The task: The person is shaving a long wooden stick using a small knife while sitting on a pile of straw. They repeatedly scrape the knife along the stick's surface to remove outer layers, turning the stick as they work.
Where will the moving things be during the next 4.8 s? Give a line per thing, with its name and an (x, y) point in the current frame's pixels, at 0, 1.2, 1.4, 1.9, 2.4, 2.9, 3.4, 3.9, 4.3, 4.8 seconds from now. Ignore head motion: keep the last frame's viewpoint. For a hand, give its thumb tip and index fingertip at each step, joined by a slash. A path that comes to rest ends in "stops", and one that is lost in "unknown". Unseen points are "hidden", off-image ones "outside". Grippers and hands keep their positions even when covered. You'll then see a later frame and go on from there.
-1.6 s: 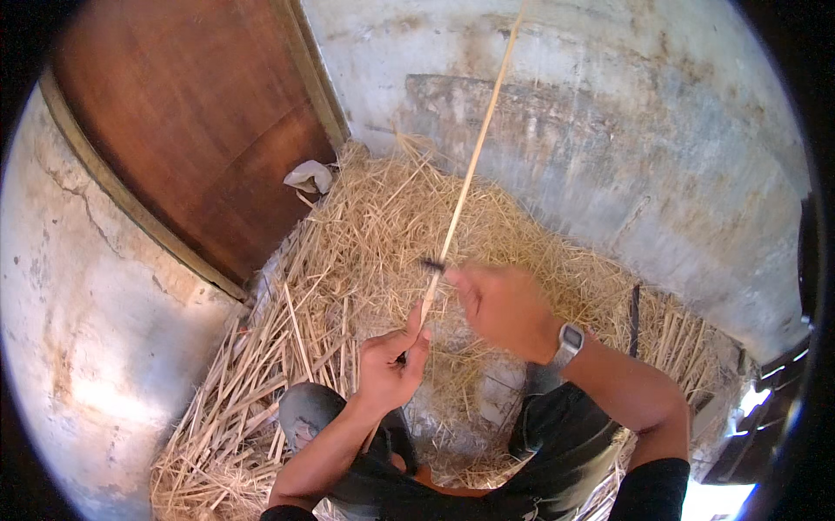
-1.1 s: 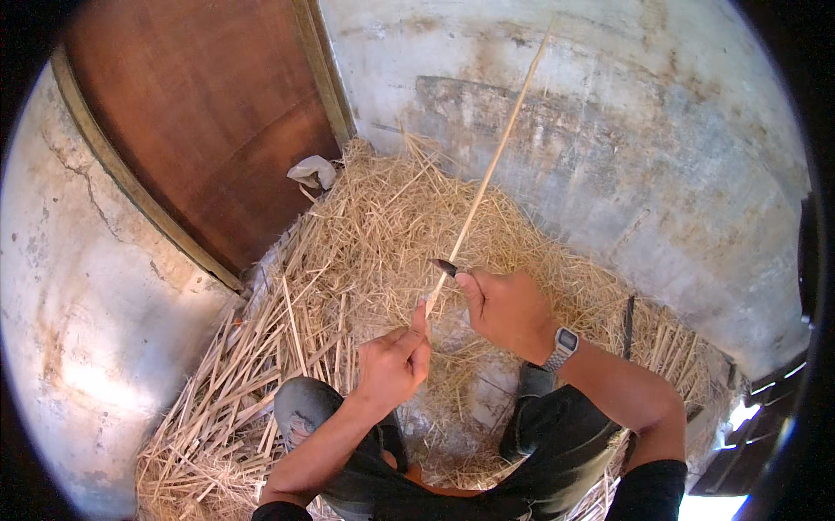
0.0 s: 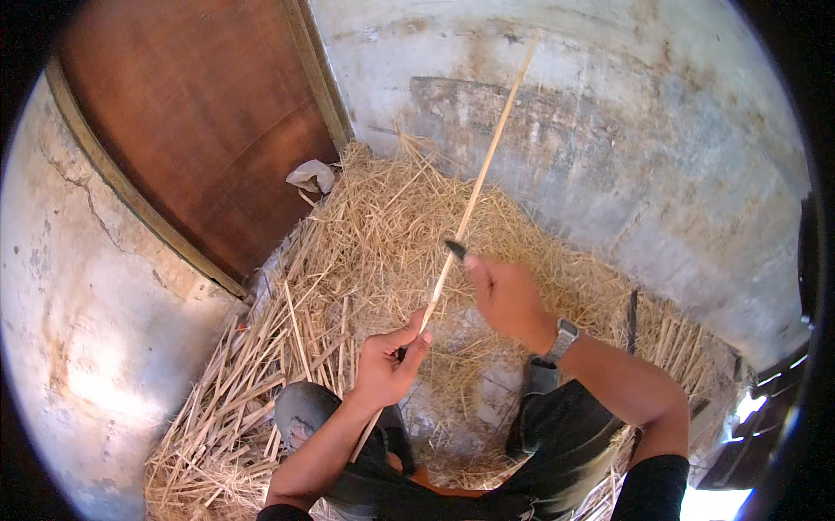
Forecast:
long thin wooden stick: (467, 215) (492, 234) (468, 238) (458, 231) (464, 230) (453, 237) (460, 235) (514, 238) (432, 207) (290, 329)
small knife with pink handle: (465, 257) (501, 217) (435, 310) (433, 294) (451, 274) (419, 326) (467, 266) (547, 211) (462, 296) (455, 313)
left hand: (429, 338)/(423, 312) (439, 340)/(451, 316) (432, 337)/(442, 312) (426, 335)/(434, 311) (431, 340)/(437, 313) (426, 339)/(436, 314) (414, 336)/(434, 314) (449, 346)/(467, 338) (436, 337)/(445, 325) (420, 329)/(419, 321)
right hand: (469, 264)/(479, 282) (507, 227)/(508, 230) (452, 307)/(460, 309) (441, 310)/(454, 316) (466, 275)/(479, 285) (427, 340)/(439, 342) (455, 281)/(471, 286) (526, 206)/(520, 210) (446, 315)/(453, 307) (446, 334)/(467, 325)

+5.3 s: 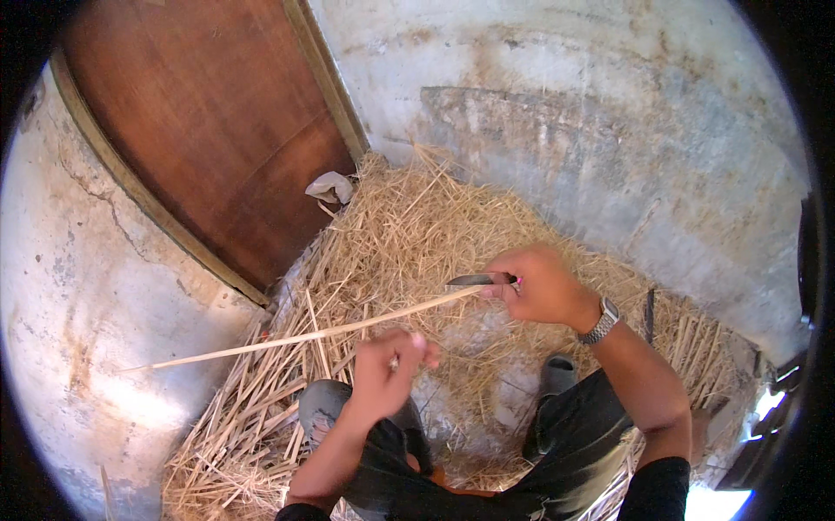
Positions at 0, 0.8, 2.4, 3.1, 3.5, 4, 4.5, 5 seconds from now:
long thin wooden stick: (337, 330) (441, 308) (445, 344) (412, 342) (415, 348) (435, 349) (426, 339) (422, 341)
small knife with pink handle: (489, 279) hidden (584, 160) (420, 343) (454, 263) (576, 176) (533, 195) (429, 334)
left hand: (412, 332)/(430, 344) (429, 337)/(452, 323) (429, 376)/(452, 357) (409, 350)/(424, 341) (408, 361)/(426, 336) (417, 377)/(442, 354) (408, 361)/(435, 335) (411, 351)/(423, 334)
right hand: (495, 293)/(503, 289) (490, 255)/(503, 257) (579, 156)/(582, 175) (414, 352)/(440, 350) (455, 267)/(475, 279) (571, 178)/(578, 195) (534, 201)/(533, 224) (427, 342)/(451, 339)

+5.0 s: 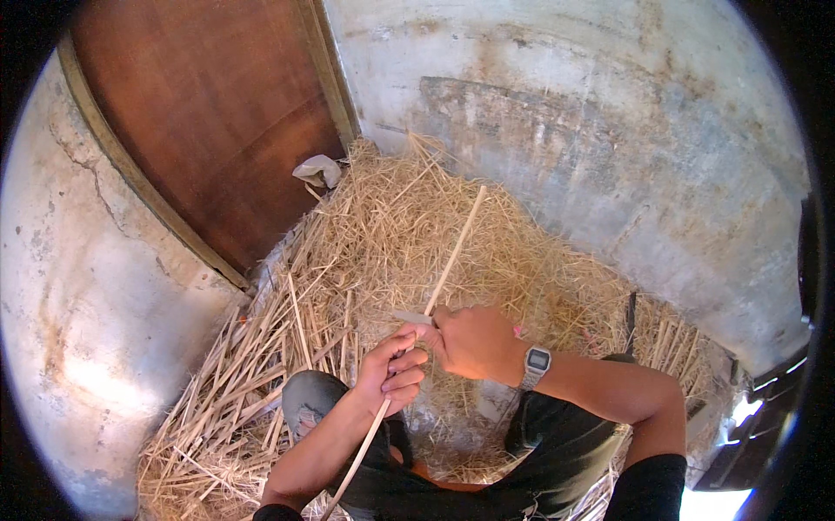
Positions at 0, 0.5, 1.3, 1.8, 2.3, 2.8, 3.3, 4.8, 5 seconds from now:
long thin wooden stick: (419, 328) (421, 338) (438, 331) (420, 325) (428, 321) (408, 320) (408, 318) (447, 319) (436, 318)
small knife with pink handle: (427, 320) (473, 253) (521, 182) (423, 288) (485, 186) (421, 293) (410, 307) (502, 206) (441, 267)
left hand: (407, 338)/(420, 321) (405, 354)/(423, 327) (417, 357)/(441, 327) (407, 339)/(423, 310) (408, 340)/(438, 309) (393, 335)/(418, 304) (395, 332)/(412, 299) (429, 351)/(449, 327) (419, 346)/(438, 322)
right hand: (426, 329)/(447, 327) (470, 255)/(491, 274) (528, 189)/(525, 173) (444, 300)/(422, 278) (497, 194)/(489, 191) (441, 307)/(421, 282) (437, 307)/(417, 286) (517, 219)/(503, 193) (470, 290)/(445, 256)

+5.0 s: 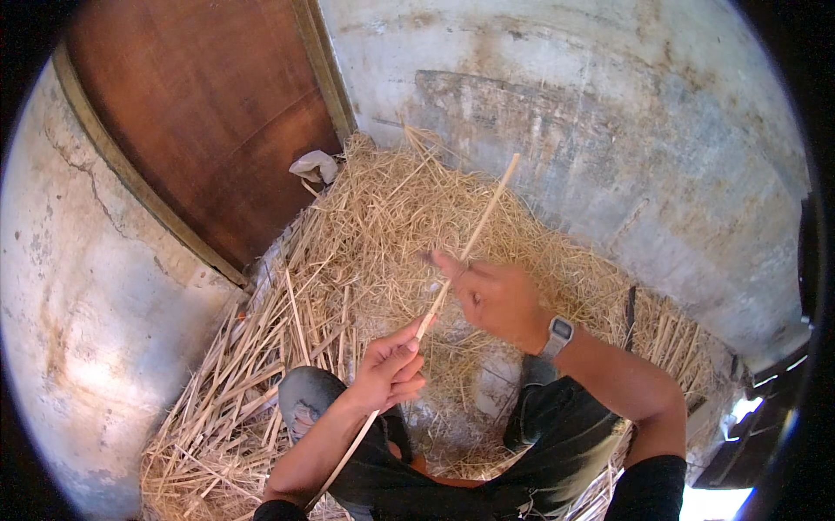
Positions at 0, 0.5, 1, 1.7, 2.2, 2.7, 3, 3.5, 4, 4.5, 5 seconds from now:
long thin wooden stick: (431, 314) (427, 312) (444, 312) (435, 306) (417, 300) (428, 307) (408, 305) (438, 309) (421, 318) (433, 302) (443, 301)
small knife with pink handle: (436, 262) (457, 253) (482, 213) (465, 231) (425, 294) (446, 297) (435, 363) (483, 218) (425, 303) (483, 231) (476, 250)
left hand: (413, 343)/(433, 318) (415, 342)/(432, 313) (431, 357)/(438, 318) (420, 344)/(429, 311) (413, 339)/(420, 303) (427, 342)/(424, 303) (419, 340)/(415, 303) (425, 340)/(434, 308) (420, 339)/(429, 309) (418, 338)/(422, 306) (428, 345)/(442, 319)
right hand: (465, 285)/(440, 251) (473, 275)/(455, 254) (502, 219)/(496, 215) (471, 250)/(461, 237) (434, 307)/(420, 284) (432, 310)/(460, 316) (428, 359)/(448, 352) (490, 233)/(480, 205) (441, 319)/(420, 282) (476, 249)/(477, 205) (454, 274)/(478, 264)

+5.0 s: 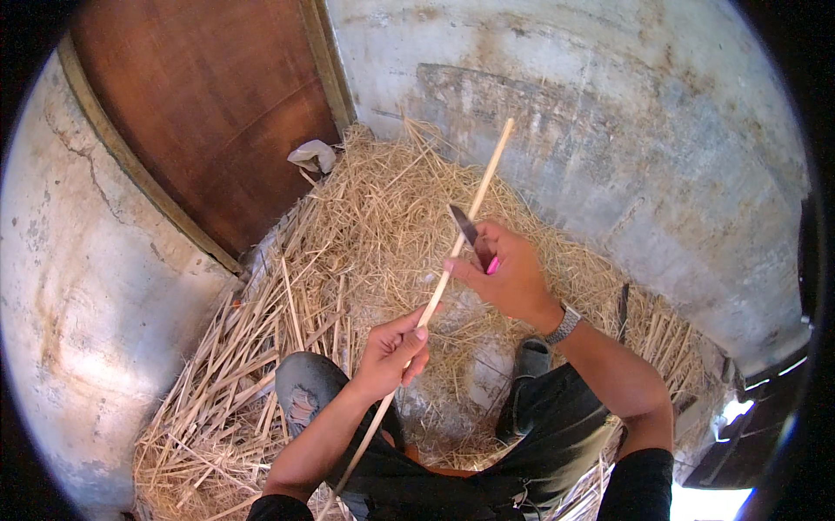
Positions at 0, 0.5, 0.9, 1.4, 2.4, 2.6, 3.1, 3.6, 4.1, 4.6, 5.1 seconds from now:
long thin wooden stick: (440, 288) (420, 314) (442, 325) (441, 324) (431, 318) (427, 319) (410, 320) (412, 313) (452, 303) (446, 297) (416, 274)
small knife with pink handle: (474, 238) (455, 245) (542, 186) (534, 191) (512, 183) (499, 188) (451, 250) (462, 234) (525, 187) (493, 205) (445, 236)
left hand: (424, 330)/(438, 306) (412, 323)/(435, 309) (434, 337)/(455, 331) (430, 336)/(455, 331) (418, 329)/(444, 307) (413, 335)/(436, 307) (404, 330)/(422, 298) (402, 344)/(422, 289) (431, 338)/(448, 316) (433, 348)/(436, 315) (399, 319)/(403, 287)
right hand: (452, 262)/(475, 252) (433, 271)/(451, 267) (522, 181)/(524, 197) (518, 189)/(522, 205) (521, 194)/(519, 163) (515, 208)/(501, 167) (471, 272)/(450, 227) (458, 255)/(446, 214) (512, 194)/(519, 161) (507, 216)/(496, 193) (459, 254)/(448, 239)

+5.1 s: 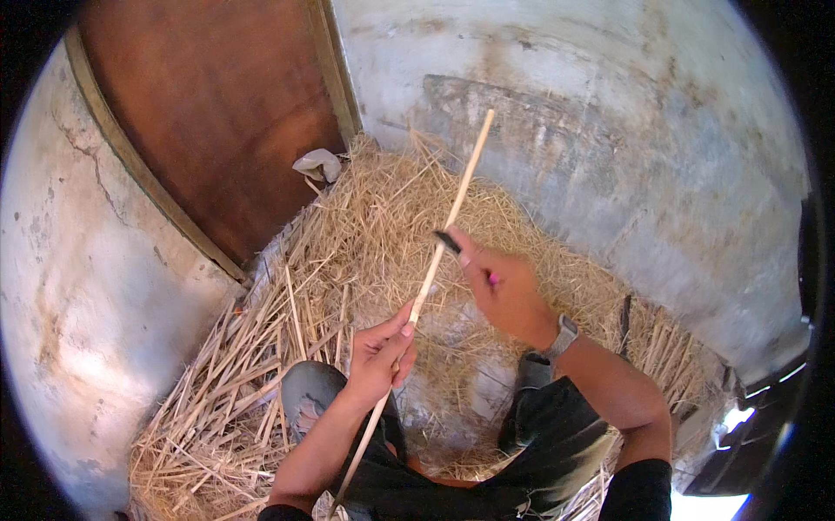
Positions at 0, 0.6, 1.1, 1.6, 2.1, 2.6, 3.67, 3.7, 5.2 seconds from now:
long thin wooden stick: (427, 285) (477, 309) (433, 307) (430, 300) (426, 298) (415, 297) (434, 282) (432, 281) (429, 306)
small knife with pink handle: (457, 249) (549, 182) (446, 274) (432, 273) (417, 297) hidden (414, 296) (411, 289) (435, 278)
left hand: (409, 331)/(414, 298) (448, 369)/(457, 332) (422, 351)/(426, 313) (417, 342)/(421, 304) (419, 340)/(421, 300) (411, 345)/(421, 309) (420, 337)/(427, 297) (419, 335)/(426, 294) (422, 341)/(430, 304)
right hand: (470, 266)/(459, 251) (555, 201)/(548, 177) (466, 293)/(446, 256) (457, 291)/(445, 283) (440, 312)/(422, 297) (464, 297)/(459, 286) (454, 303)/(415, 276) (453, 303)/(414, 275) (461, 299)/(436, 264)

